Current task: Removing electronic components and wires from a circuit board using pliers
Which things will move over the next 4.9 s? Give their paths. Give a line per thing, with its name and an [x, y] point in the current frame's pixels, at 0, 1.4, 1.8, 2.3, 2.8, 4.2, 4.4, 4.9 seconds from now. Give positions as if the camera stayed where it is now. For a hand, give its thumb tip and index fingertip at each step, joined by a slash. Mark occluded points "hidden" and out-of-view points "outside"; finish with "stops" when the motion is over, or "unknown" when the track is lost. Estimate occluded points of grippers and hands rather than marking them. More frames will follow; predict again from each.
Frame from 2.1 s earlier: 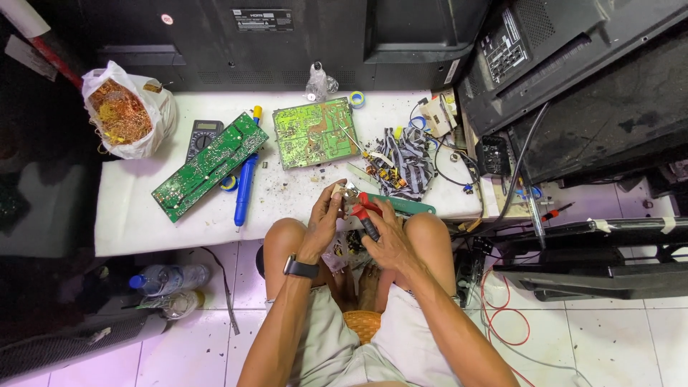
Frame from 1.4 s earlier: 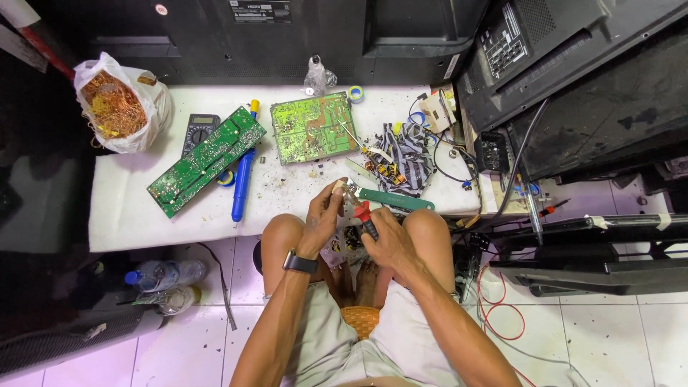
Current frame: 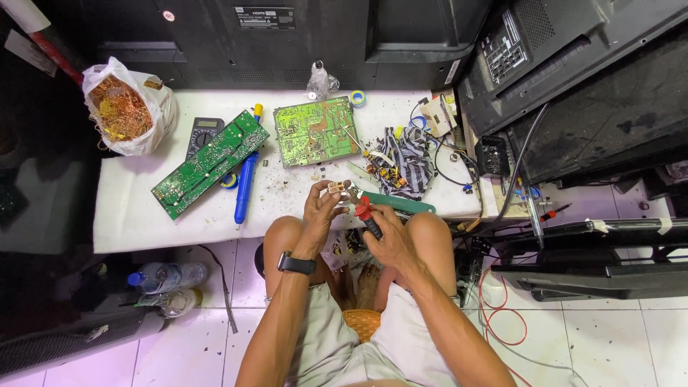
red and black cutting pliers: [364, 212] [360, 210] [361, 211] [361, 210] [367, 218] [382, 206] stops
small copper coil component: [335, 188] [337, 188] [339, 191] [340, 191] [347, 196] [358, 202] stops
left hand: [338, 194]/[331, 183] [338, 195]/[334, 177] [342, 195]/[335, 180] [339, 195]/[339, 181] [350, 204]/[349, 186] [364, 210]/[354, 191] stops
right hand: [366, 227]/[367, 219] [362, 235]/[357, 217] [361, 235]/[357, 219] [361, 234]/[357, 219] [373, 238]/[370, 235] [371, 224]/[372, 220] [371, 225]/[372, 221] [373, 220]/[373, 214]

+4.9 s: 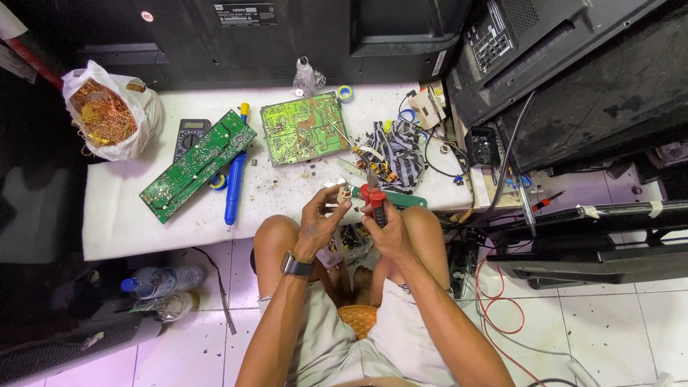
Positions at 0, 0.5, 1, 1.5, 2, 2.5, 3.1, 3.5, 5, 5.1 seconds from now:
red and black cutting pliers: [375, 199] [370, 201] [365, 207] [352, 195] [350, 190] [354, 195] [361, 187] [376, 206] [367, 214] [367, 213]
small copper coil component: [344, 196] [342, 198] [341, 194] [333, 190] [334, 190] [335, 192] [335, 190] [332, 188] [338, 195] [339, 195]
left hand: [352, 202]/[343, 183] [353, 205]/[340, 188] [346, 200]/[338, 192] [336, 197]/[330, 187] [336, 200]/[317, 170] [338, 200]/[311, 168] [340, 199]/[322, 175] [329, 189]/[332, 174] [334, 197]/[336, 182] [336, 199]/[338, 183]
right hand: [363, 216]/[362, 210] [363, 224]/[360, 211] [363, 230]/[368, 227] [352, 209]/[355, 209] [348, 211]/[358, 210] [353, 212]/[363, 214] [359, 202]/[367, 211] [378, 221]/[381, 222] [379, 255]/[366, 219] [377, 256]/[367, 219]

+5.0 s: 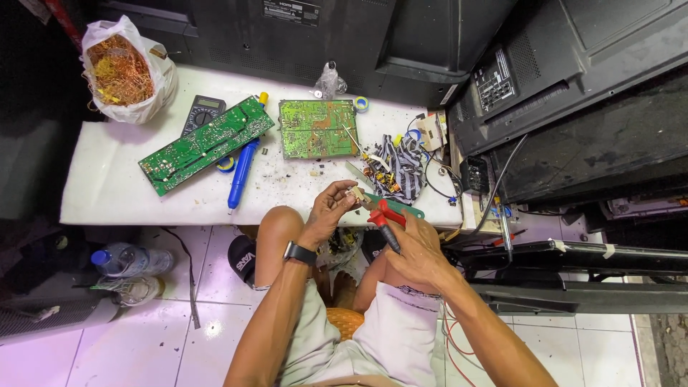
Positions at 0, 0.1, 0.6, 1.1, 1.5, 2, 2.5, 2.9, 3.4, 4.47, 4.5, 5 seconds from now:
red and black cutting pliers: [382, 216] [382, 215] [389, 222] [387, 220] [387, 219] [385, 220] [370, 211] [366, 204] [358, 180] [358, 195] stops
small copper coil component: [356, 195] [357, 194] [361, 199] [360, 196] [355, 192] [352, 192] [346, 189] [345, 184] [349, 183] [333, 181] [332, 181] [336, 175]
left hand: [353, 196]/[355, 182] [355, 198]/[357, 183] [362, 201]/[366, 186] [360, 197]/[363, 182] [354, 193]/[356, 179] [353, 192]/[354, 183] [353, 191]/[346, 182] [338, 180]/[339, 171] [343, 181]/[345, 177] [325, 176]/[331, 178] [325, 176]/[331, 178] [333, 177]/[336, 167]
right hand: [388, 256]/[379, 221] [388, 256]/[380, 221] [398, 259]/[388, 231] [393, 251]/[396, 236] [395, 249]/[396, 232] [390, 246]/[388, 230] [367, 234]/[368, 226] [361, 227]/[365, 218] [361, 201]/[364, 188] [359, 214]/[365, 211] stops

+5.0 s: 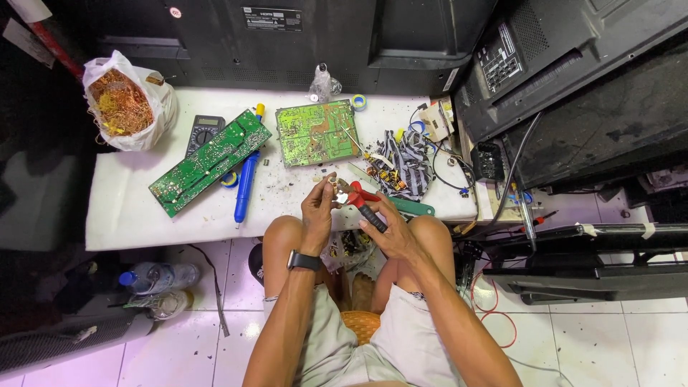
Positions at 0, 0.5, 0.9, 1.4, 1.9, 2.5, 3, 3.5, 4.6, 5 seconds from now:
red and black cutting pliers: [359, 199] [362, 201] [371, 191] [376, 191] [378, 184] [377, 181] [379, 182] [379, 186] [365, 199] [366, 194]
small copper coil component: [332, 182] [335, 184] [337, 187] [356, 198] [354, 196] [360, 198] [361, 199] [352, 196] [346, 193] [346, 191]
left hand: [329, 185]/[332, 174] [331, 184]/[334, 170] [343, 192]/[335, 177] [364, 207]/[354, 187] [362, 203]/[351, 186] [364, 207]/[357, 196] [367, 207]/[360, 191] [360, 202]/[352, 190] [354, 199]/[345, 190] [351, 197]/[344, 194]
right hand: [360, 223]/[368, 217] [362, 219]/[370, 215] [366, 211]/[373, 210] [365, 207]/[374, 208] [370, 202]/[376, 202] [364, 203]/[376, 197] [371, 198]/[376, 198] [376, 210]/[380, 202] [379, 225]/[373, 189] [386, 223]/[377, 182]

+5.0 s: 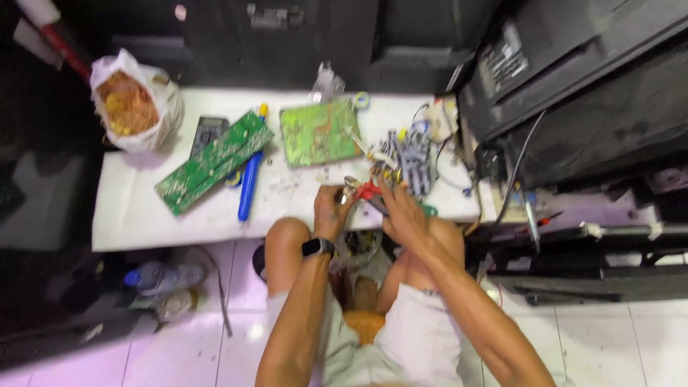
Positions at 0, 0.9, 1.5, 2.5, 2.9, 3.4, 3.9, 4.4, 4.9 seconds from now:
red and black cutting pliers: [369, 191] [388, 194] [375, 203] [369, 202] [374, 199] [382, 192] [382, 194] [375, 199] [384, 193]
left hand: [354, 194]/[346, 191] [358, 193]/[349, 185] [358, 197]/[349, 185] [358, 195]/[351, 186] [358, 193]/[350, 183] [360, 192]/[349, 183] [359, 192]/[350, 180] [358, 196]/[352, 185] [358, 193]/[349, 175]
right hand: [388, 220]/[379, 179] [380, 217]/[388, 209] [374, 227]/[385, 198] [383, 228]/[376, 192] [380, 226]/[388, 188] [380, 220]/[390, 187] [380, 219]/[390, 195] [377, 225]/[383, 200] [386, 214]/[388, 195]

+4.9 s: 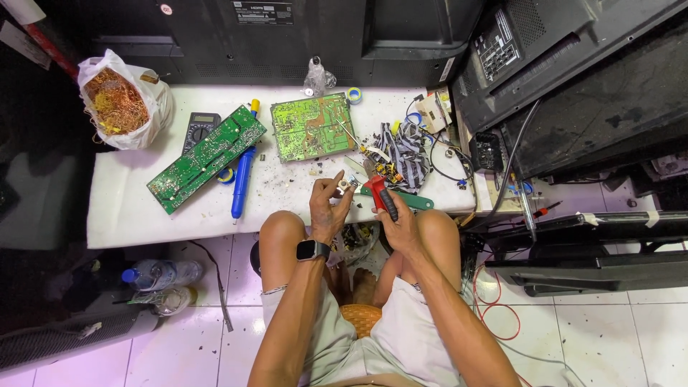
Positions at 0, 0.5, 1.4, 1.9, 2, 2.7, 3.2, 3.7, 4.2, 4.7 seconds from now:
red and black cutting pliers: [377, 188] [375, 188] [355, 197] [358, 199] [358, 200] [357, 204] [358, 205] [362, 208] [361, 209] [361, 203]
small copper coil component: [344, 186] [341, 181] [330, 181] [334, 186] [335, 186] [341, 183] stops
left hand: [351, 188]/[341, 171] [349, 187]/[336, 170] [323, 184]/[330, 164] [326, 187]/[337, 167] [327, 187]/[340, 171] [332, 184]/[345, 172] stops
right hand: [380, 209]/[382, 190] [377, 208]/[379, 191] [360, 219]/[362, 209] [357, 226]/[362, 209] [357, 227]/[364, 211] [358, 240]/[360, 218] [364, 246]/[361, 222] [367, 243]/[363, 224] [364, 237]/[366, 229] [363, 233]/[357, 207]

